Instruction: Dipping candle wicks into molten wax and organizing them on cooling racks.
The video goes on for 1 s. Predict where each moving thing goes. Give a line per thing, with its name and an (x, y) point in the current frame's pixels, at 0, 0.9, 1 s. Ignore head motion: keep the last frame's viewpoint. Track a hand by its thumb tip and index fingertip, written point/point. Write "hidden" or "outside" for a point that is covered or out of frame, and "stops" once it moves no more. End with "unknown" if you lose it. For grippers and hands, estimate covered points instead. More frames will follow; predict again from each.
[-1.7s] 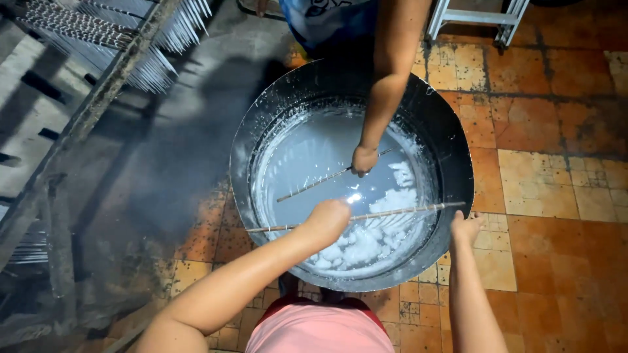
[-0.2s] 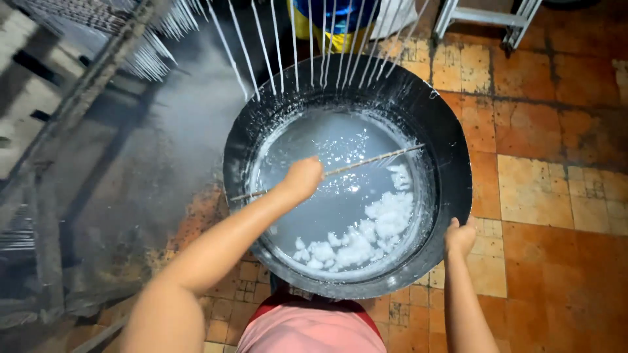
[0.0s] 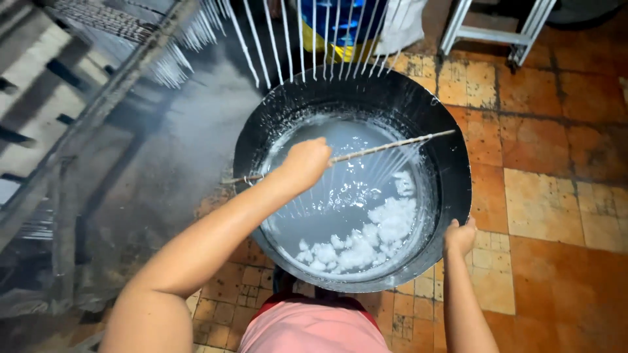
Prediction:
wooden rod with hanging wicks: (339, 159) (346, 154) (349, 150)
right hand: (455, 223)/(466, 217) (494, 171)/(492, 146) (498, 177)/(510, 151)

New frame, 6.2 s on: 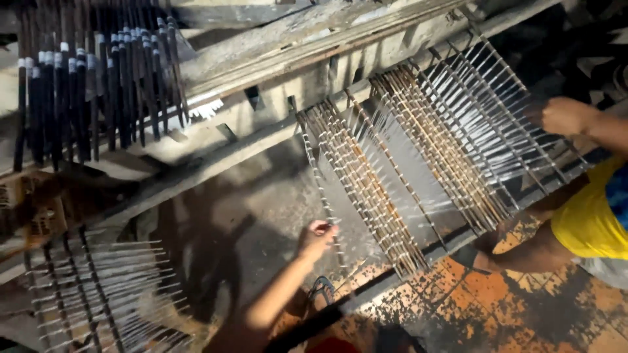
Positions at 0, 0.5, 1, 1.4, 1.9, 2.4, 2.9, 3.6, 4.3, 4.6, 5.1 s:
wooden rod with hanging wicks: (325, 204) (291, 224) (304, 225) (302, 231) outside outside hidden hidden hidden hidden hidden
left hand: (336, 227)/(329, 225) (286, 264)/(282, 263) (300, 262)/(297, 263) (295, 269)/(293, 268) outside outside unknown

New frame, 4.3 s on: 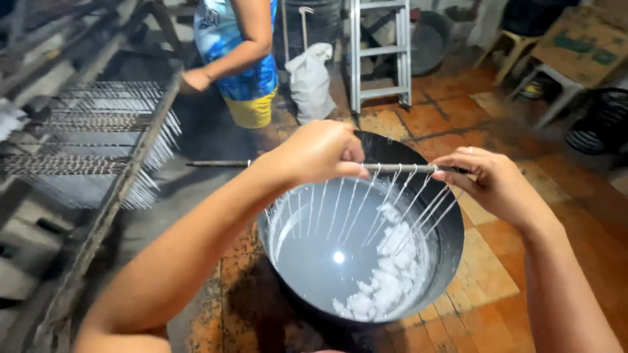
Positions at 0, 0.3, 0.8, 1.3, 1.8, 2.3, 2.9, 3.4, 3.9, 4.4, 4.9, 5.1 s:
wooden rod with hanging wicks: (345, 167) (376, 171) (402, 176) (397, 160) (337, 185) (337, 239) (333, 242) (328, 224) (342, 172) (375, 173) (335, 192) (336, 206)
left hand: (363, 178)/(355, 170) (371, 182)/(365, 175) (399, 184)/(393, 186) (396, 164)/(390, 168) (337, 187)/(332, 187) (335, 243)/(333, 242) (333, 246)/(330, 245) (326, 227)/(324, 229) (345, 174)/(340, 173) (375, 173)/(372, 176) (337, 195)/(334, 193) (329, 209)/(327, 209)
right hand: (437, 180)/(431, 170) (454, 168)/(447, 160) (466, 161)/(457, 150) (454, 144)/(449, 131) (447, 204)/(462, 190) (452, 205)/(457, 198) (451, 202)/(456, 195) (454, 206)/(460, 200) (426, 144)/(424, 131) (458, 153)/(454, 142) (449, 222)/(468, 208) (456, 217)/(466, 211)

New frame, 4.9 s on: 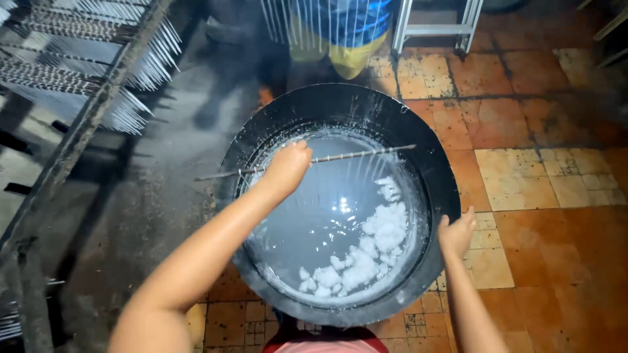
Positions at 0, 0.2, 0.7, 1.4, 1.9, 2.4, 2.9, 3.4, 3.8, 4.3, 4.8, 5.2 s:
wooden rod with hanging wicks: (306, 162) (315, 172) (314, 206) (315, 186) (301, 137) (313, 161) (332, 185) (336, 196) (333, 206) (346, 220) (340, 218) (319, 189)
left hand: (308, 166)/(303, 163) (307, 173)/(304, 173) (310, 208)/(311, 208) (308, 191)/(308, 191) (302, 139)/(299, 136) (317, 159)/(301, 167) (333, 178)/(319, 189) (347, 203)/(334, 190) (379, 213)/(351, 197) (327, 224)/(320, 227) (333, 221)/(326, 220) (312, 190)/(310, 193)
right hand: (441, 219)/(471, 209) (453, 215)/(468, 210) (453, 210)/(467, 196) (455, 211)/(469, 198) (443, 140)/(460, 114) (491, 152)/(489, 136) (484, 190)/(483, 168) (469, 198)/(455, 181) (456, 202)/(441, 188) (458, 213)/(441, 198) (491, 199)/(518, 201) (450, 216)/(458, 213)

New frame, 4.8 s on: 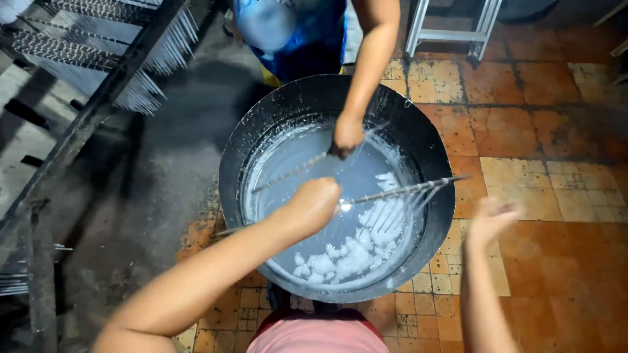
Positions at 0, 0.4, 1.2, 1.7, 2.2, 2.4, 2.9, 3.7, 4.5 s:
wooden rod with hanging wicks: (341, 204) (323, 180) (323, 208) (318, 178) (318, 134) (331, 145) (346, 186) (350, 204) (331, 196)
left hand: (334, 207)/(327, 205) (316, 181)/(314, 183) (318, 212)/(315, 210) (307, 179)/(305, 183) (307, 142)/(303, 136) (316, 149)/(309, 145) (377, 189)/(368, 174) (352, 210)/(341, 202) (333, 198)/(330, 198)
right hand: (492, 199)/(519, 203) (451, 217)/(459, 215) (450, 216)/(457, 217) (453, 220)/(460, 226) (441, 141)/(461, 118) (388, 153)/(381, 132) (404, 188)/(395, 176) (407, 209)/(394, 194) (441, 215)/(456, 214)

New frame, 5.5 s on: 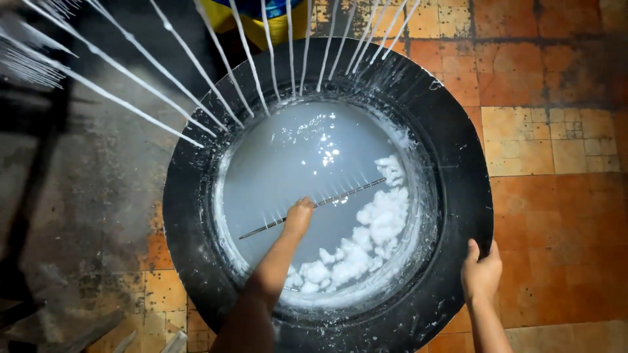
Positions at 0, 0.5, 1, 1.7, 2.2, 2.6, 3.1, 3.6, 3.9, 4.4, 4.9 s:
wooden rod with hanging wicks: (313, 206) (305, 190) (336, 251) outside outside outside (319, 218) (305, 202) (305, 203) (308, 179) (322, 248)
left hand: (312, 211)/(310, 211) (302, 194)/(298, 194) (333, 255)/(327, 252) outside outside outside (323, 223)/(316, 219) (300, 204)/(304, 203) (301, 205)/(305, 204) (297, 179)/(299, 182) (321, 249)/(313, 248)
right hand: (474, 243)/(480, 236) (469, 236)/(479, 235) (462, 227)/(473, 223) outside outside outside (475, 250)/(521, 242) (473, 248)/(493, 231) (473, 249)/(490, 233) (468, 238)/(480, 229) (462, 230)/(475, 219)

